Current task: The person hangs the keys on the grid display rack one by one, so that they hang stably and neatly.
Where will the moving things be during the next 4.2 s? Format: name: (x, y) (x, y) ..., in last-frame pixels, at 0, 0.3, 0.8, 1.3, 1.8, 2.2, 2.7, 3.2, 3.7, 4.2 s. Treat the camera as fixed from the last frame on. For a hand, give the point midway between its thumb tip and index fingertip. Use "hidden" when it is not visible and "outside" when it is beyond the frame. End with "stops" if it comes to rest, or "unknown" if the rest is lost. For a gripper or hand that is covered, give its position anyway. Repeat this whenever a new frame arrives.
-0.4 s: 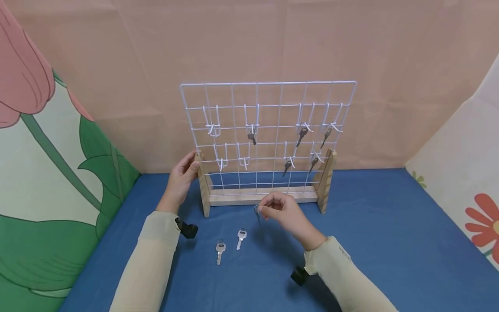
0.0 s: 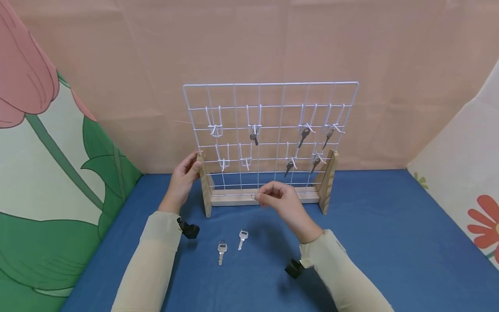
small metal key with ring: (255, 203) (252, 195) (248, 185) (246, 175) (248, 170) (245, 166) stops
right hand: (253, 196) (249, 183) (247, 171) (247, 168) (246, 166) (245, 188) (243, 222) (241, 231) (242, 231) (241, 227)

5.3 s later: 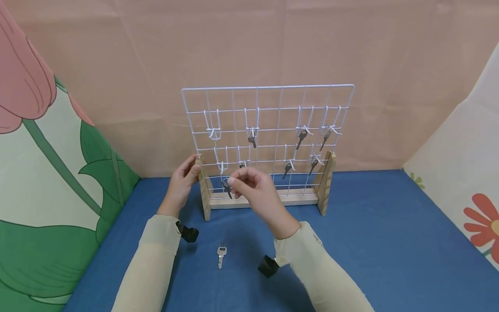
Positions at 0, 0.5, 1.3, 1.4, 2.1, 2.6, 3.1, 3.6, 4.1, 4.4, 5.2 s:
small metal key with ring: (228, 188) (221, 164) (211, 146) (211, 147) (214, 139) stops
small metal key with ring: (221, 256) (221, 256) (221, 256) (221, 256) (221, 256) (221, 256) (221, 256) (221, 256) (223, 256) (225, 254) (224, 199)
right hand: (226, 181) (217, 151) (209, 137) (209, 135) (211, 142) (219, 188) (219, 235) (220, 246) (221, 246) (221, 243) (221, 191)

